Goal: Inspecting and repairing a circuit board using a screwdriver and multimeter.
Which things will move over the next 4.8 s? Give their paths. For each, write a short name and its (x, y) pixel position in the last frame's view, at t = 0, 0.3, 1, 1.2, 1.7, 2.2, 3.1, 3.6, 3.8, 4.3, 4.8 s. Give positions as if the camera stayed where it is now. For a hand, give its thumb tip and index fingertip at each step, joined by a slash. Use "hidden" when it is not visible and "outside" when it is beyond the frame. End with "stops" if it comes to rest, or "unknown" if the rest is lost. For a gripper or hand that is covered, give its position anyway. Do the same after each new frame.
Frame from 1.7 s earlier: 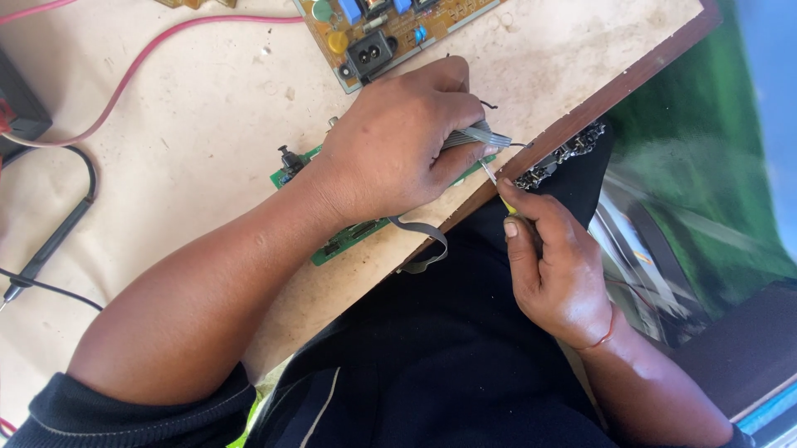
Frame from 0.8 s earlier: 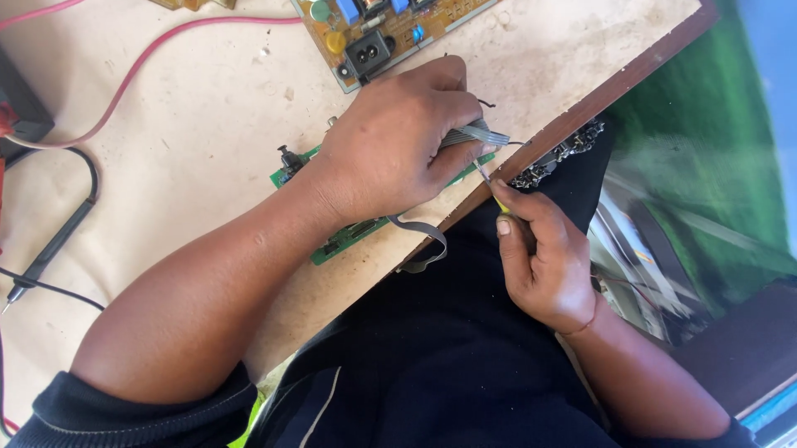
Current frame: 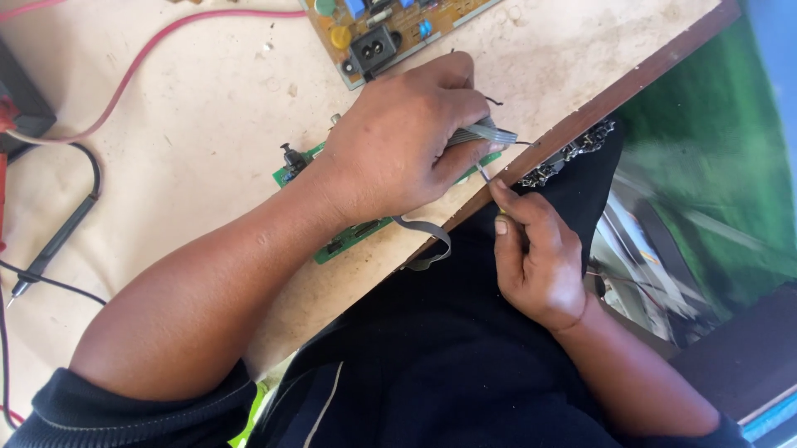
small yellow-handled screwdriver: (494, 193) (492, 193) (503, 195) (499, 193) (501, 192) (505, 196) stops
left hand: (473, 150)/(473, 123) (471, 148)/(468, 125) (474, 150)/(469, 128) (472, 151)/(471, 126) (477, 146)/(472, 128) (475, 153)/(475, 126) (478, 151)/(476, 127) (468, 154)/(484, 129) (472, 152)/(490, 131) (470, 151)/(486, 126) (470, 153)/(482, 129)
right hand: (503, 221)/(499, 189) (499, 219)/(496, 188) (513, 221)/(506, 188) (505, 220)/(504, 192) (502, 215)/(512, 188) (516, 224)/(509, 190) (519, 219)/(509, 184) (520, 218)/(512, 185) (518, 215)/(510, 185) (521, 220)/(513, 186) (519, 224)/(514, 188)

